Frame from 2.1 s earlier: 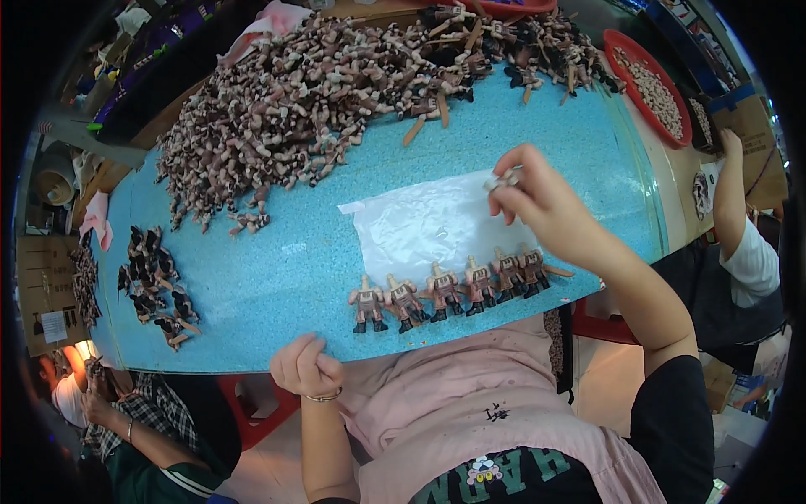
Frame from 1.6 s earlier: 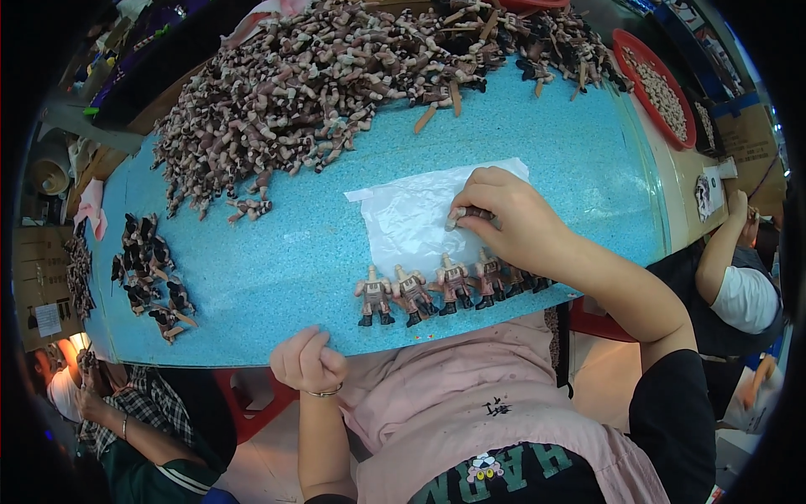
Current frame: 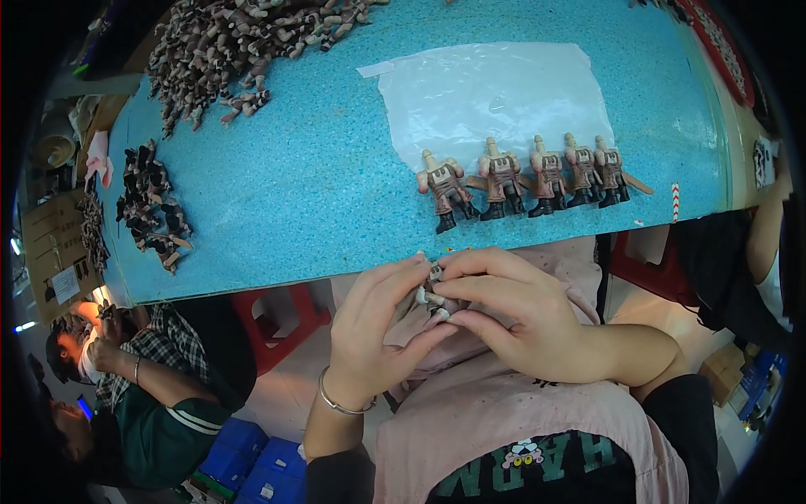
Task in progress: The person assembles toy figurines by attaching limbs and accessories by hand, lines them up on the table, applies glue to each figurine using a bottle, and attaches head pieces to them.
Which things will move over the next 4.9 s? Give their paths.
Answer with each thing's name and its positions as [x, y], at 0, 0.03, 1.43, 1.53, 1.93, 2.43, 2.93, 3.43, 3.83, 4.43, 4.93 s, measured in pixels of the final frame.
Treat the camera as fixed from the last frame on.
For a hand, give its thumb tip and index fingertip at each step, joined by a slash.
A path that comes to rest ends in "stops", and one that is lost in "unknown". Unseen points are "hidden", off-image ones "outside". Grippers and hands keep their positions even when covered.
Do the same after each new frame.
headless toy figurine with black boots: [435, 287] [435, 287] [460, 334] [464, 334] [467, 332] [466, 328] [461, 319] [433, 296] [392, 291] [389, 297] [411, 300]
small toy figurine arm: [436, 304] [436, 303] [450, 322] [453, 323] [453, 335] [462, 348] [462, 337] [429, 318] [390, 307] [390, 312] [419, 311]
small toy figurine arm: hidden hidden hidden hidden hidden hidden hidden hidden hidden outside [527, 78]
left hand: [447, 326]/[425, 265] [448, 325]/[426, 265] [432, 335]/[435, 308] [446, 340]/[446, 315] [476, 362]/[456, 298] [460, 383]/[470, 318] [470, 362]/[467, 315] [438, 339]/[435, 296] [391, 327]/[388, 288] [389, 331]/[389, 293] [405, 337]/[409, 292]
right hand: [460, 318]/[448, 291] [460, 318]/[448, 291] [488, 333]/[489, 350] [489, 334]/[493, 347] [481, 344]/[491, 334] [478, 348]/[474, 283] [475, 343]/[459, 285] [479, 273]/[454, 227] [372, 37]/[359, 24] [483, 12]/[492, 14] [526, 89]/[514, 77]

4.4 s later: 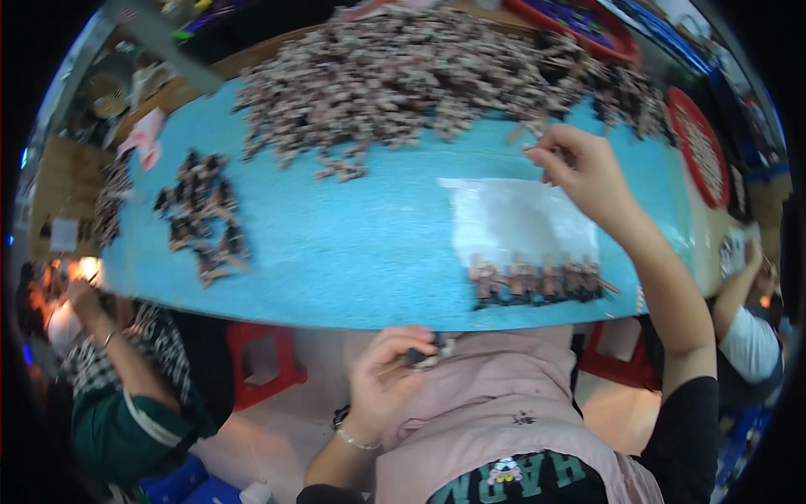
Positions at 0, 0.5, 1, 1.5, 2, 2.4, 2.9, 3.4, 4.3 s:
headless toy figurine with black boots: [428, 352] [449, 354] [364, 307] hidden hidden hidden hidden hidden hidden
headless toy figurine with black boots: [485, 281] [485, 281] [485, 281] [485, 281] [457, 284] [459, 340] [461, 340] [462, 339] [456, 358]
small toy figurine arm: [431, 362] [455, 362] hidden hidden hidden hidden hidden hidden hidden
small toy figurine arm: [540, 142] [549, 208] [559, 207] [587, 241] [539, 295] [459, 352] [460, 353] [459, 352] [463, 336]
left hand: [429, 375]/[429, 348] [447, 378]/[446, 349] [357, 323]/[358, 299] [260, 215]/[244, 183] [448, 316]/[449, 266] [449, 371]/[452, 319] [456, 372]/[454, 322] [448, 364]/[453, 331] [431, 371]/[426, 350]
right hand: [535, 158]/[539, 159] [546, 216]/[541, 206] [551, 215]/[546, 203] [595, 232]/[569, 231] [557, 306]/[542, 291] [477, 366]/[466, 344] [476, 367]/[468, 345] [474, 367]/[464, 345] [479, 371]/[472, 370]

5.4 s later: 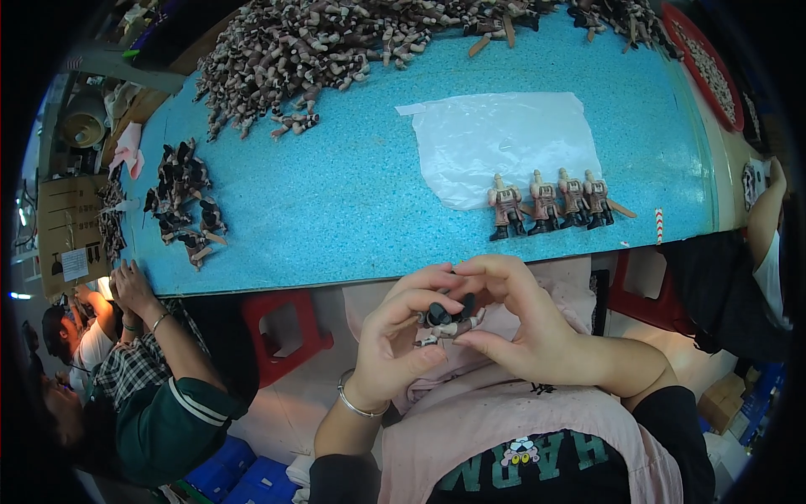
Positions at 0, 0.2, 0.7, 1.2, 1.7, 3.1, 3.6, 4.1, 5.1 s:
headless toy figurine with black boots: [446, 319] [448, 316] [426, 299] [403, 297] [411, 301] hidden hidden hidden hidden
headless toy figurine with black boots: [505, 205] [505, 205] [505, 205] [505, 205] [505, 205] [505, 205] [464, 222] [459, 280] [457, 283]
small toy figurine arm: [441, 333] [444, 329] [427, 311] [408, 308] [417, 312] hidden hidden hidden hidden
small toy figurine arm: hidden hidden hidden hidden [509, 109] [575, 168] [540, 231] [460, 296] [456, 294]
left hand: [445, 354]/[455, 309] [448, 354]/[451, 307] [428, 332]/[427, 292] [400, 325]/[405, 291] [402, 334]/[411, 296] [372, 247]/[361, 197] [456, 267]/[449, 203] [462, 317]/[448, 262] [439, 294]/[434, 269]
right hand: [463, 340]/[458, 271] [463, 336]/[453, 270] [495, 218]/[476, 194] [403, 56]/[390, 53] [507, 115]/[497, 101] [586, 167]/[560, 158] [561, 244]/[544, 224] [482, 311]/[463, 285] [479, 307]/[469, 268]

